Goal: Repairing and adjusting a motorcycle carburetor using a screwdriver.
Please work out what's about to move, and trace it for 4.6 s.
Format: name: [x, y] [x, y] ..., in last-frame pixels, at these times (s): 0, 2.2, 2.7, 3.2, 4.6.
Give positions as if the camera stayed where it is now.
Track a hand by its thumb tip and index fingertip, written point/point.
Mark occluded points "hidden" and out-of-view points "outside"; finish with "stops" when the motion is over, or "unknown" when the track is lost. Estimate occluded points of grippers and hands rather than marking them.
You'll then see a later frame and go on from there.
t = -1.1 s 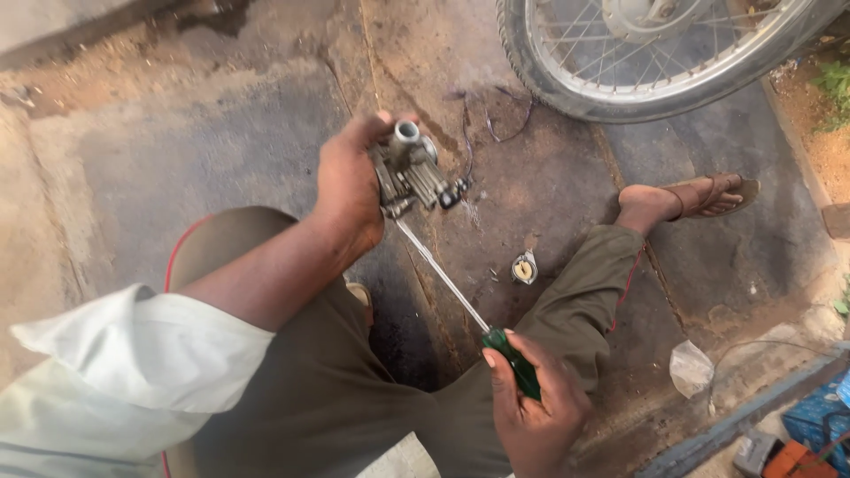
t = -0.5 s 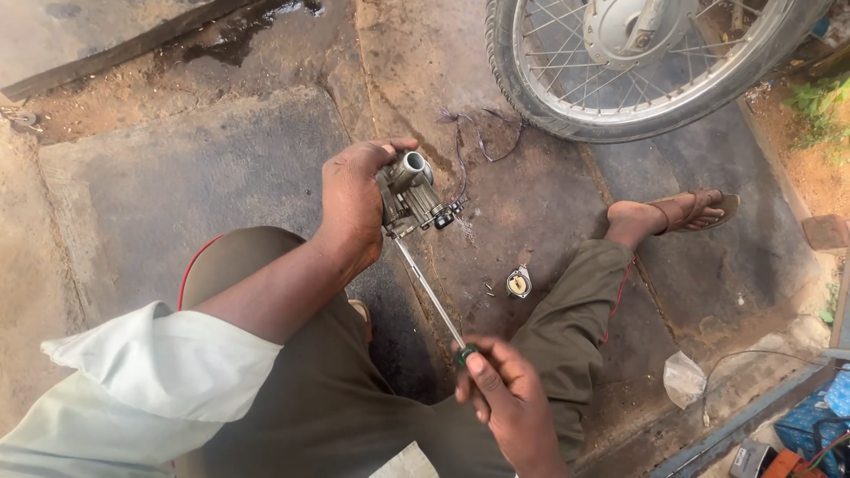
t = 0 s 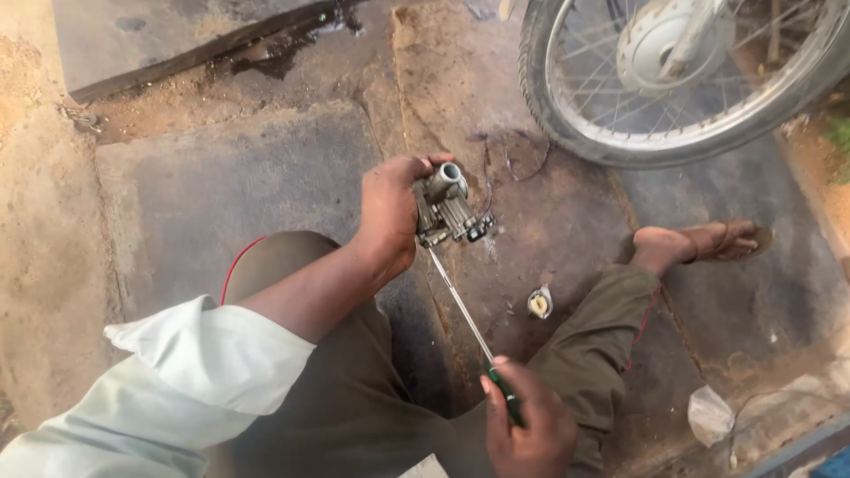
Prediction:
metal carburetor: [448, 207] hidden hidden [474, 228] [415, 161]
green-handled screwdriver: [478, 339] hidden hidden [482, 287] [474, 289]
left hand: [421, 166]/[445, 162] [392, 116]/[406, 117] unknown

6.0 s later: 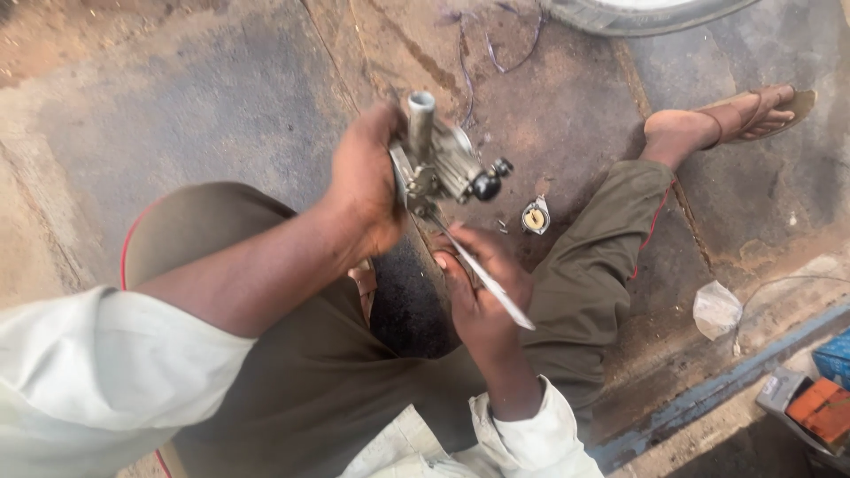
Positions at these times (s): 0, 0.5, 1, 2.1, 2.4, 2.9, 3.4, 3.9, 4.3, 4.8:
metal carburetor: [442, 162] [458, 187] [408, 138] [389, 121] [385, 129] [390, 123] [395, 125] [369, 99] [345, 91] [361, 103]
green-handled screwdriver: [481, 275] [517, 223] [486, 258] [454, 283] [436, 286] [456, 289] [442, 288] [434, 273] [460, 265] [481, 261]
left hand: [402, 117]/[424, 128] [429, 132]/[469, 137] [363, 65]/[415, 72] [344, 70]/[380, 55] [338, 73]/[363, 65] [351, 71]/[396, 46] [360, 80]/[393, 49] [320, 46]/[350, 8] [289, 52]/[325, 7] [311, 62]/[349, 22]
right hand: [438, 252]/[447, 232] [500, 223]/[500, 210] [480, 289]/[478, 257] [474, 328]/[476, 310] [449, 335]/[464, 306] [475, 344]/[489, 309] [452, 337]/[464, 301] [468, 313]/[450, 284] [496, 319]/[489, 282] [498, 314]/[506, 278]

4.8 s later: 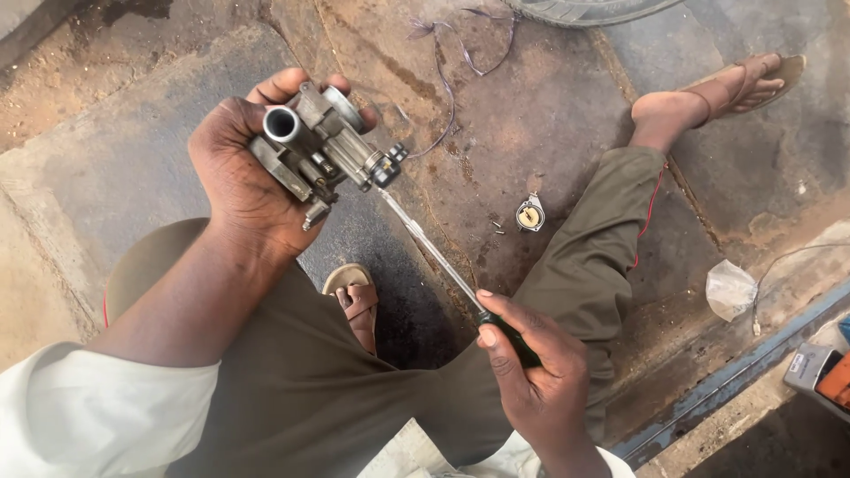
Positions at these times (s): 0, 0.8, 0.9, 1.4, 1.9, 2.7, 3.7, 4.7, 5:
metal carburetor: [321, 146] [327, 155] [333, 160] [343, 166] [357, 164] [335, 163] [389, 227] [304, 140] [323, 154]
green-handled screwdriver: [461, 281] [458, 286] [456, 289] [451, 298] [450, 294] [423, 244] hidden [473, 202] [466, 203]
left hand: [269, 116]/[300, 75] [275, 116]/[310, 72] [284, 120]/[321, 65] [299, 130]/[346, 97] [315, 127]/[341, 103] [290, 128]/[328, 83] [375, 181]/[419, 154] [260, 87]/[332, 50] [277, 99]/[350, 62]
right hand: [483, 333]/[487, 296] [479, 328]/[483, 299] [476, 327]/[480, 306] [461, 343]/[475, 316] [464, 342]/[470, 308] [422, 267]/[412, 256] [424, 213]/[413, 203] [531, 235]/[512, 217] [525, 236]/[509, 218]

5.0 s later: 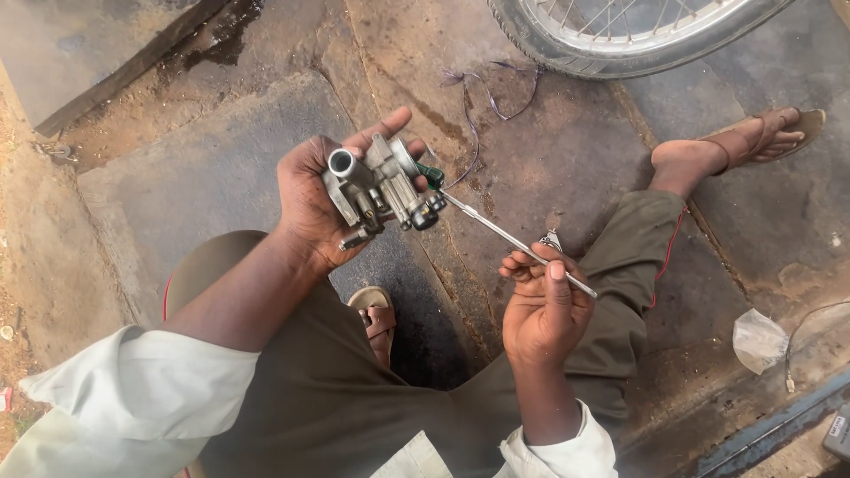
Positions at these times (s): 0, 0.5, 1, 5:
metal carburetor: [381, 189] [382, 194] [433, 246] [391, 158]
green-handled screwdriver: [502, 234] [503, 238] [504, 261] hidden
left hand: [350, 144]/[408, 115] [351, 154]/[412, 121] [411, 203]/[471, 178] [367, 114]/[396, 126]
right hand: [558, 267]/[543, 250] [552, 268]/[539, 252] [500, 258]/[498, 237] unknown

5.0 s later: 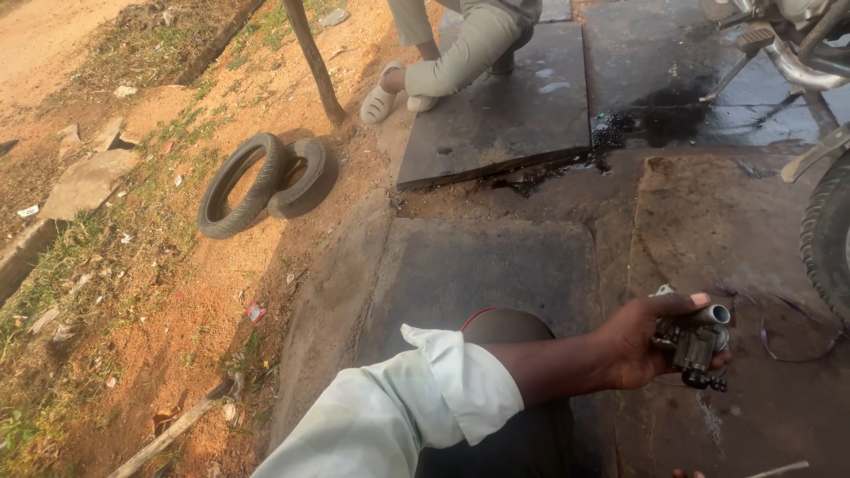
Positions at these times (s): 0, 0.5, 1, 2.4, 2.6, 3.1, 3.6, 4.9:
metal carburetor: [691, 340] [690, 344] [696, 351] [723, 443] [719, 433] [724, 427] [706, 462] [707, 420]
green-handled screwdriver: hidden hidden [776, 471] outside outside outside outside outside
left hand: [699, 298]/[711, 320] [687, 291]/[710, 315] [708, 315]/[695, 315] [734, 426]/[713, 410] [727, 429]/[714, 401] [730, 402]/[740, 415] [728, 433]/[692, 473] [741, 380]/[724, 420]

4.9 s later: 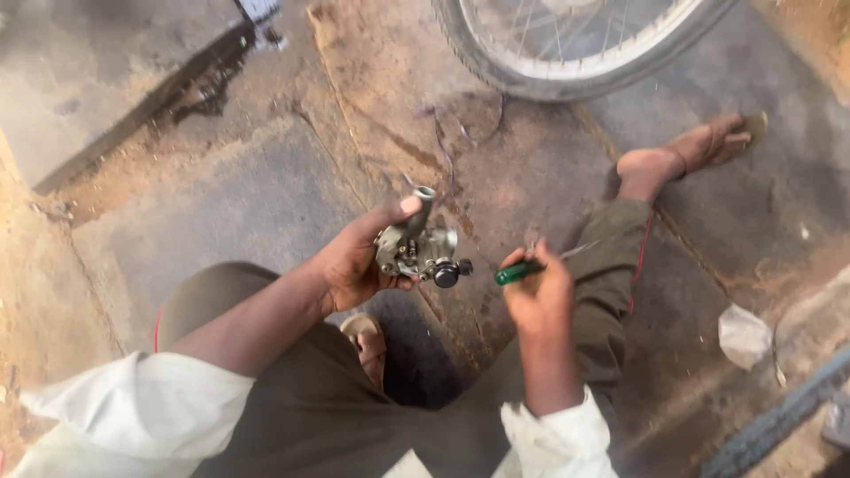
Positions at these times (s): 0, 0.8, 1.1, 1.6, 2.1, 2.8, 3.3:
metal carburetor: [420, 248] [357, 189] [359, 190] stops
green-handled screwdriver: [545, 263] [443, 290] [435, 288] [449, 289] [437, 290] [428, 295] [428, 286]
left hand: [412, 204]/[434, 235] [322, 155]/[345, 143] [327, 154]/[349, 141] [321, 160]/[349, 140] [322, 159]/[350, 145] [317, 165]/[342, 152] [318, 168]/[337, 155]
right hand: [544, 238]/[540, 234] [465, 327]/[471, 306] [457, 325]/[461, 302] [468, 321]/[470, 294] [453, 322]/[474, 306] [450, 327]/[455, 319] [434, 326]/[455, 309]

